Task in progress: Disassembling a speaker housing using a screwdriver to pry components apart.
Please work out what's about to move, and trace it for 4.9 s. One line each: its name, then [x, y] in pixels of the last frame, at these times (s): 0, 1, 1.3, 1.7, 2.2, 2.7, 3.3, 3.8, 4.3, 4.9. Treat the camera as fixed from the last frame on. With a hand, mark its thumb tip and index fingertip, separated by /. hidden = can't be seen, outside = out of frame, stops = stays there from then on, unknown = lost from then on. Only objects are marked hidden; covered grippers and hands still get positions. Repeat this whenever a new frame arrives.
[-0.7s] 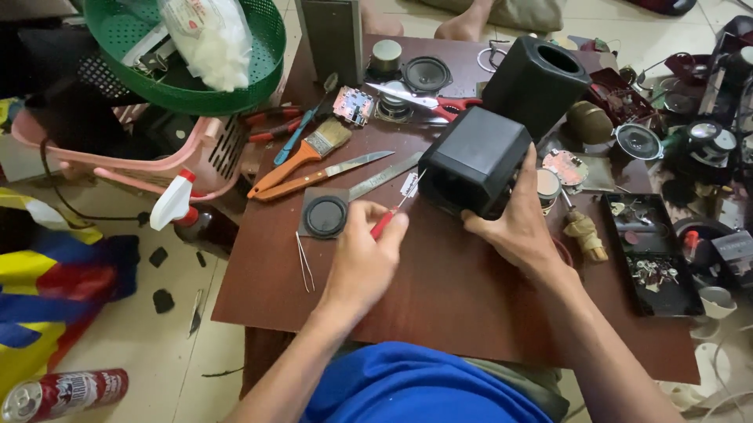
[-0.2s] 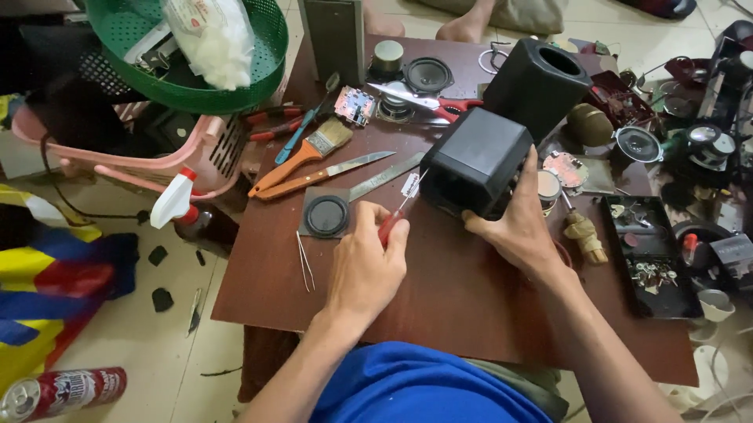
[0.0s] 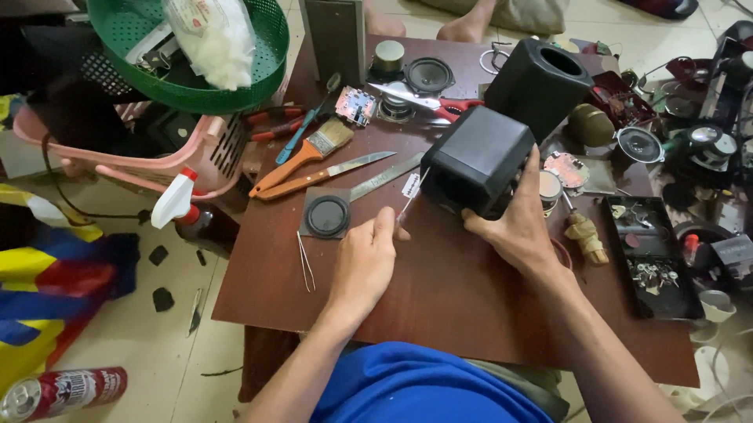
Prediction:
left hand: [388, 211]/[409, 244] [388, 213]/[380, 242] [398, 223]/[385, 224] [399, 219]/[383, 224] [391, 211]/[386, 240] [383, 207]/[393, 244] [397, 221]/[387, 232] [399, 219]/[391, 233] [396, 215]/[390, 231] [401, 210]/[392, 225]
right hand: [456, 219]/[530, 137] [475, 196]/[533, 123] [475, 197]/[531, 123] [474, 195]/[531, 121] [472, 195]/[529, 120] [473, 195]/[527, 121] [473, 197]/[530, 125] [478, 199]/[538, 128] stops

